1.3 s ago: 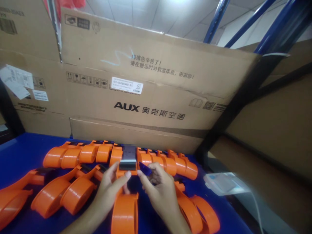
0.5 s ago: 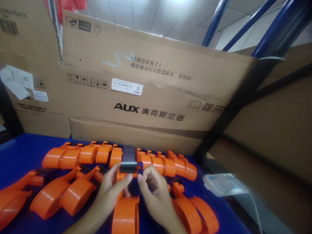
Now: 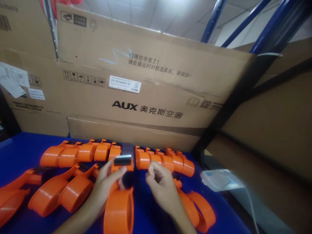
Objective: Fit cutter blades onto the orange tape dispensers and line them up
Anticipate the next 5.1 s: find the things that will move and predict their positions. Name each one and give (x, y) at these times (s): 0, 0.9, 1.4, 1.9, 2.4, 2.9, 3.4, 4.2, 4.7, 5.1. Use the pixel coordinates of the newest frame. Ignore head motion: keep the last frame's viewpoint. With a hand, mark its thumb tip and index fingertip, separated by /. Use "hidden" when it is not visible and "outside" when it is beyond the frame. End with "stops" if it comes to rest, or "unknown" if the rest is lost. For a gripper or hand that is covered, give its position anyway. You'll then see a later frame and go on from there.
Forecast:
orange tape dispenser: (119, 200) (119, 197) (122, 201) (125, 204) (124, 206) (125, 204) (124, 205) (124, 214) (107, 183) (113, 192)
small blue end cap: (139, 167) (139, 169) (145, 165) (139, 175) (137, 177) (137, 175) (134, 175) (130, 174) (95, 150) (105, 157)
left hand: (125, 165)/(122, 166) (124, 164)/(122, 162) (129, 169)/(128, 164) (131, 172)/(132, 164) (132, 173)/(133, 167) (130, 172)/(131, 168) (131, 172)/(131, 166) (136, 181)/(137, 165) (97, 151)/(106, 167) unknown
right hand: (147, 174)/(152, 180) (142, 165)/(139, 170) (142, 163)/(142, 164) (137, 171)/(143, 178) (138, 177)/(142, 183) (140, 175)/(139, 178) (145, 173)/(144, 176) (136, 170)/(137, 165) (117, 204)/(121, 208) (129, 177)/(134, 189)

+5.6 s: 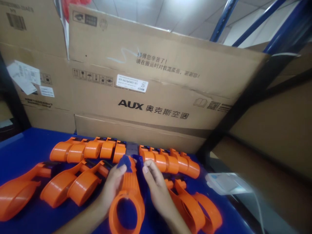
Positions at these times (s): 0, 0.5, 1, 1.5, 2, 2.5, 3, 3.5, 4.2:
orange tape dispenser: (127, 200) (135, 183) (135, 183) (133, 169) (130, 170) (128, 170) (137, 176) (133, 171) (161, 180)
blue plastic side cover: (140, 166) (138, 164) (139, 166) (141, 171) (139, 173) (136, 172) (143, 166) (125, 158) hidden
left hand: (127, 163)/(136, 161) (128, 164)/(128, 151) (127, 167)/(128, 152) (128, 168)/(126, 153) (129, 168)/(124, 152) (128, 166)/(122, 153) (118, 160)/(124, 153) (119, 154)/(120, 153) (124, 155)/(133, 163)
right hand: (144, 165)/(144, 171) (143, 169)/(142, 160) (140, 172)/(140, 159) (138, 177)/(143, 157) (135, 182)/(141, 158) (134, 182)/(139, 158) (144, 171)/(143, 156) (141, 183)/(142, 158) (181, 189)/(175, 174)

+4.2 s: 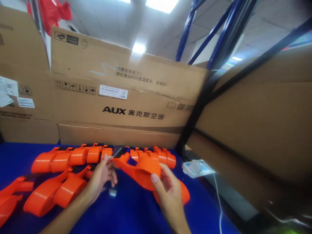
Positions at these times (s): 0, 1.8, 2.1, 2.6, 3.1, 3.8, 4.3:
orange tape dispenser: (141, 170) (190, 192) stops
orange tape dispenser: (161, 156) (163, 152) (142, 150) (109, 166) (100, 168) (102, 170) (106, 174)
left hand: (109, 154)/(118, 161) (125, 169)/(126, 168) (118, 160)/(122, 158) (106, 153)/(108, 152) (95, 150)/(100, 154) (99, 151)/(103, 156) (105, 153)/(108, 162)
right hand: (153, 171)/(150, 163) (167, 154)/(161, 144) (147, 161)/(138, 141) (115, 182)/(111, 155) (114, 191)/(111, 188) (123, 183)/(121, 184) (124, 180)/(121, 179)

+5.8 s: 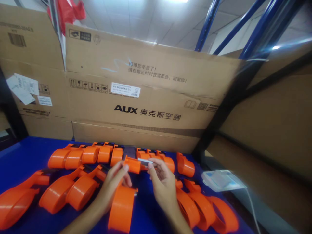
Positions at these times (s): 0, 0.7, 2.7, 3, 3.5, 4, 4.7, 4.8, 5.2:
orange tape dispenser: (123, 200) (123, 195) (116, 185) (127, 193) (131, 203) (127, 203) (124, 199) (123, 198) (122, 196)
metal cutter blade: (144, 161) (138, 156) (120, 148) (128, 154) (136, 161) (134, 161) (131, 158) (130, 157) (128, 156)
black plastic blade holder: hidden hidden hidden (143, 165) (137, 166) (134, 165) (131, 162) (130, 161) (128, 160)
left hand: (128, 163)/(128, 172) (125, 161)/(126, 174) (117, 155)/(118, 168) (126, 162)/(125, 169) (135, 173)/(135, 170) (131, 171)/(132, 174) (128, 167)/(128, 177) (128, 167)/(128, 177) (126, 164)/(125, 175)
right hand: (150, 162)/(149, 159) (147, 164)/(145, 160) (135, 176)/(136, 178) (144, 168)/(145, 159) (143, 171)/(139, 162) (148, 166)/(142, 163) (138, 179)/(140, 193) (137, 177)/(137, 189) (141, 188)/(146, 187)

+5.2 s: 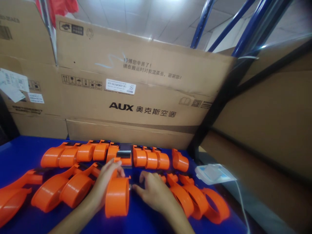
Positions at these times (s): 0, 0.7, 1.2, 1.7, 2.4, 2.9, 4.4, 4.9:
orange tape dispenser: (117, 191) (120, 195) (122, 202) (121, 201) (122, 199) (123, 200) (122, 207) (118, 206)
metal cutter blade: (124, 152) (120, 155) (128, 162) (126, 160) (126, 160) (126, 160) hidden hidden
black plastic blade holder: (124, 156) (120, 159) (128, 166) (126, 164) (126, 163) (126, 164) hidden hidden
small blue end cap: hidden hidden hidden (144, 166) (137, 166) (135, 170) (131, 170) (130, 170)
left hand: (121, 161)/(121, 171) (123, 166)/(122, 169) (130, 170)/(130, 166) (130, 168)/(130, 164) (129, 167)/(129, 165) (129, 167)/(130, 165) (132, 171)/(136, 165) (126, 166)/(133, 160)
right hand: (137, 183)/(141, 182) (139, 174)/(138, 171) (140, 170)/(139, 161) (143, 165)/(141, 163) (136, 167)/(140, 170) (134, 170)/(137, 176) (136, 168)/(137, 169) (139, 164)/(136, 167)

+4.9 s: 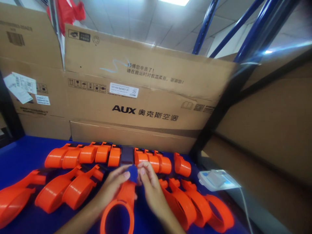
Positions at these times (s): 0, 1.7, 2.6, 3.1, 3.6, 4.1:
orange tape dispenser: (120, 209) hidden (135, 185) (136, 185) (132, 188) (127, 167)
small blue end cap: (132, 173) hidden (124, 165) (124, 167) (121, 171) hidden
blue plastic side cover: hidden hidden (142, 164) (139, 166) (137, 173) (133, 177)
right hand: (141, 167)/(138, 170) (139, 169)/(144, 178) (144, 169)/(143, 160) (140, 172)/(140, 161) (136, 181)/(138, 162) (133, 184)/(135, 165)

